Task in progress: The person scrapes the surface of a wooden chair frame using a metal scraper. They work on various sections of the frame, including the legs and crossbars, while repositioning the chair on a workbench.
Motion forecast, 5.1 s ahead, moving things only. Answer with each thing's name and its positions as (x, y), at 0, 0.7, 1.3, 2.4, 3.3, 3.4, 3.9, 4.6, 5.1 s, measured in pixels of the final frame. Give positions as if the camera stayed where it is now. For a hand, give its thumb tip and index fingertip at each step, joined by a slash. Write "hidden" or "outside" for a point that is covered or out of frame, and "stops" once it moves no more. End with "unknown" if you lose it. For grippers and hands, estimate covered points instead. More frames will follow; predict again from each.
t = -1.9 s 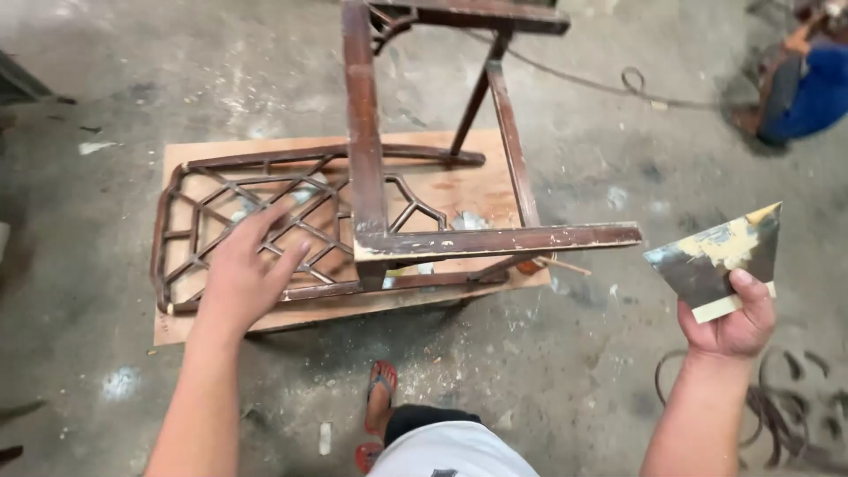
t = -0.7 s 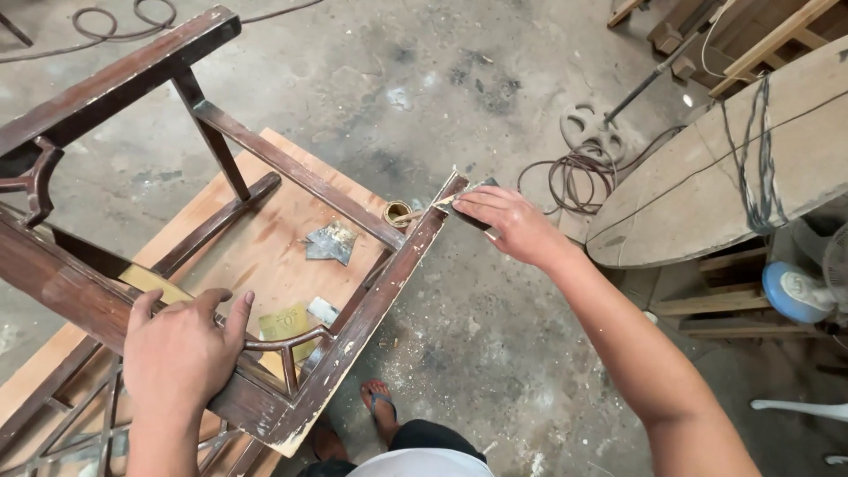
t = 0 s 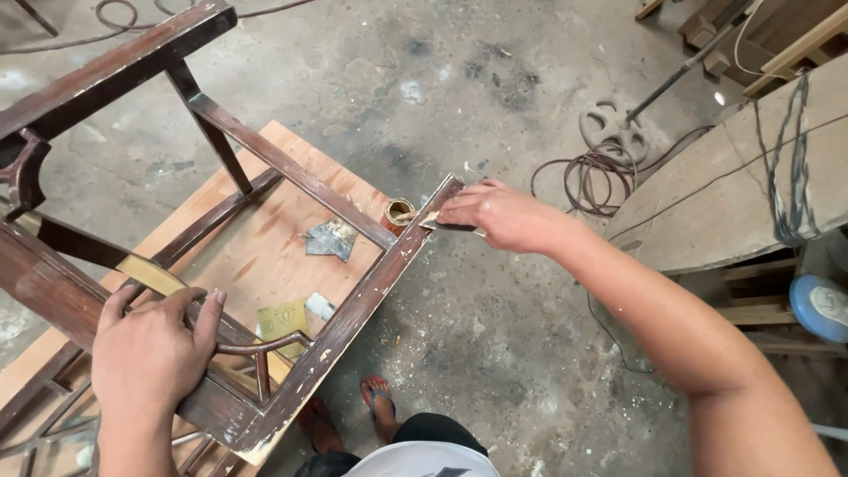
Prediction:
dark brown wooden chair frame: (130, 278) (142, 268) (144, 263) (123, 270) (142, 258) (144, 259) (145, 257) (152, 254) (156, 249)
metal scraper with putty: (452, 220) (455, 202) (460, 212) (443, 260) (467, 191) (467, 191) (481, 188) (473, 179) (473, 181)
left hand: (219, 298)/(199, 298) (224, 298)/(202, 296) (226, 300)/(192, 299) (232, 301)/(196, 284) (228, 302)/(194, 290) (227, 300)/(191, 302) (227, 304)/(195, 291) (225, 306)/(195, 283) (223, 305)/(194, 281)
right hand: (486, 221)/(438, 219) (490, 223)/(439, 216) (504, 229)/(446, 223) (481, 265)/(428, 259) (502, 210)/(449, 201) (503, 214)/(447, 202) (510, 210)/(465, 202) (508, 202)/(456, 192) (511, 204)/(457, 194)

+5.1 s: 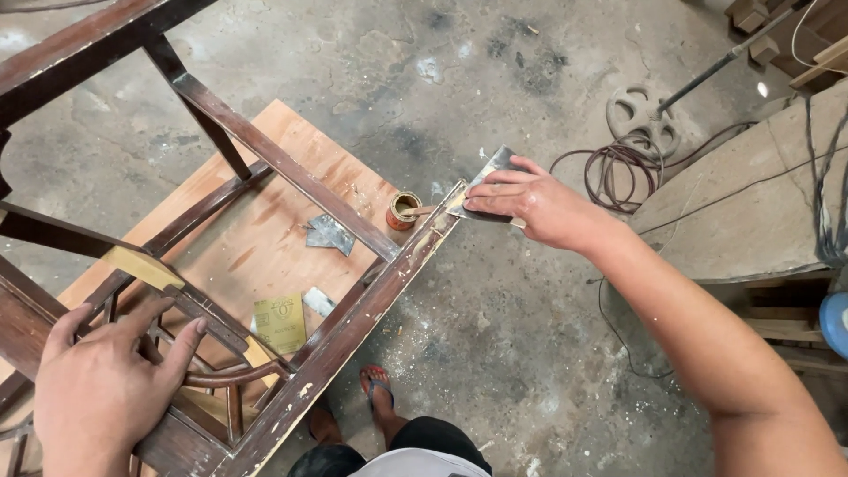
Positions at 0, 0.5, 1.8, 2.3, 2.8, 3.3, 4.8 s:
dark brown wooden chair frame: (119, 262) (119, 264) (117, 273) (122, 265) (130, 263) (143, 265) (130, 278)
metal scraper with putty: (486, 189) (511, 199) (505, 204) (497, 206) (498, 219) (520, 183) (485, 223)
right hand: (527, 217)/(467, 204) (548, 219)/(491, 206) (533, 208)/(485, 197) (531, 216)/(479, 201) (527, 233)/(482, 209) (522, 188)/(507, 181) (480, 243)/(487, 205)

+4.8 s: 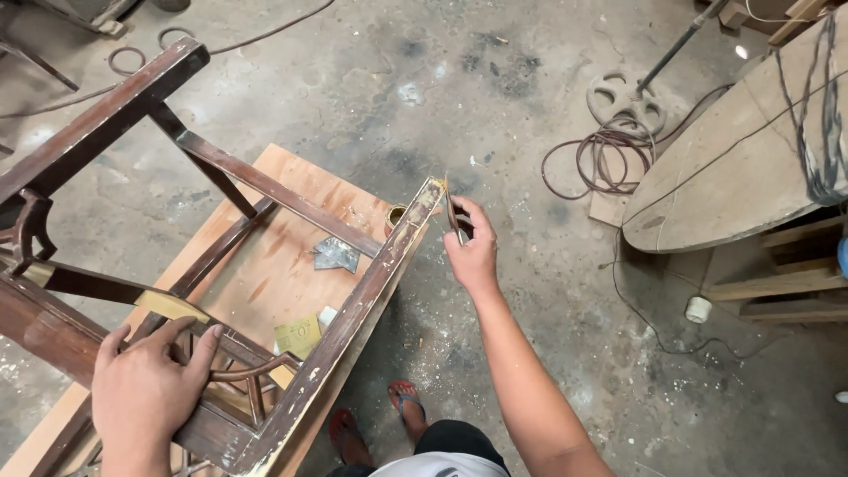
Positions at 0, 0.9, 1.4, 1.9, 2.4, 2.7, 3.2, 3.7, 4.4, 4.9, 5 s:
dark brown wooden chair frame: (148, 305) (103, 323) (74, 334) (73, 335) (82, 330) (108, 321) (104, 321) (90, 326) (58, 340) (67, 342) (65, 346)
metal scraper with putty: (453, 215) (447, 221) (458, 205) (428, 234) (460, 232) (442, 215) (435, 245) (431, 259) (437, 228) (401, 263) (423, 250)
left hand: (216, 333)/(193, 325) (214, 337)/(192, 330) (207, 336)/(189, 329) (209, 335)/(190, 329) (203, 340)/(183, 334) (200, 340)/(183, 335) (202, 338)/(184, 337) (211, 330)/(196, 330) (203, 335)/(194, 332) stops
right hand: (452, 233)/(452, 199) (441, 236)/(447, 204) (472, 224)/(450, 194) (439, 243)/(414, 224) (457, 248)/(451, 211) (445, 235)/(446, 202) (433, 264)/(437, 228) (426, 273)/(430, 238) (454, 251)/(432, 214) (415, 289)/(392, 258) (435, 271)/(420, 241)

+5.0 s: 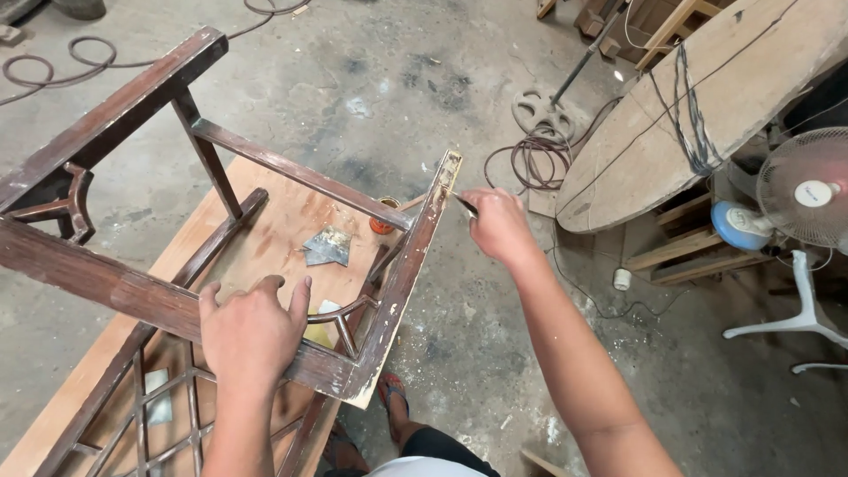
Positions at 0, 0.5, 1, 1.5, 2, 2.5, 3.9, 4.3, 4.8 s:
dark brown wooden chair frame: (175, 302) (177, 295) (213, 284) (220, 283) (191, 292) (180, 302) (165, 305) (178, 307) (185, 306)
metal scraper with putty: (466, 205) (458, 217) (468, 199) (466, 251) (453, 278) (426, 288) (471, 247) (439, 269) (438, 291)
right hand: (480, 221)/(461, 199) (477, 230)/(448, 209) (470, 216)/(471, 187) (461, 263)/(459, 229) (443, 289)/(447, 253) (417, 302)/(425, 270) (477, 269)/(466, 234) (440, 285)/(442, 254) (432, 300)/(432, 269)

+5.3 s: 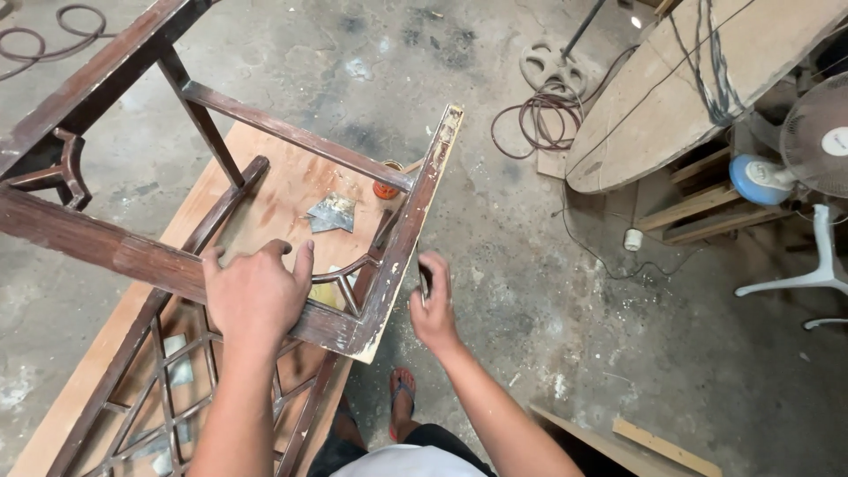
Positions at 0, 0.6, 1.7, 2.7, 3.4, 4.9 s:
dark brown wooden chair frame: (172, 270) (141, 280) (134, 280) (174, 270) (150, 280) (228, 218)
metal scraper with putty: (424, 281) (436, 293) (388, 286) (438, 280) (460, 259) (474, 188)
left hand: (307, 249)/(288, 256) (304, 248)/(294, 258) (305, 250)/(292, 258) (308, 251)/(294, 259) (309, 252)/(298, 257) (318, 248)/(285, 238)
right hand: (418, 290)/(418, 257) (442, 316)/(430, 275) (424, 317)/(386, 283) (439, 297)/(440, 272) (463, 286)/(452, 239) (486, 201)/(459, 197)

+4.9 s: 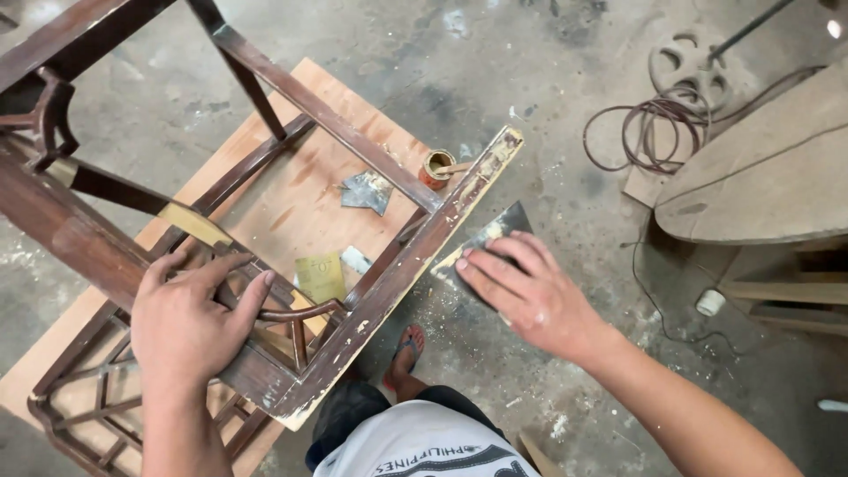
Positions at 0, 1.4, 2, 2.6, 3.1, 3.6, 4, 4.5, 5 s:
dark brown wooden chair frame: (172, 223) (104, 240) (98, 263) (113, 290) (107, 287) (85, 288) (69, 277) (63, 271) (72, 266)
metal scraper with putty: (485, 257) (401, 329) (443, 343) (413, 336) (385, 321) (368, 352) (407, 336) (346, 353) (386, 359)
left hand: (272, 279)/(245, 251) (267, 282)/(245, 261) (270, 285)/(268, 290) (259, 285)/(256, 270) (266, 272)/(261, 259) (270, 285)/(266, 272) stops
right hand: (497, 274)/(459, 267) (433, 360)/(384, 316) (435, 360)/(459, 345) (416, 359)/(431, 332) (384, 329)/(388, 307) (367, 357)/(369, 333) (416, 371)/(403, 317) (370, 410)/(346, 347) (405, 406)/(387, 345)

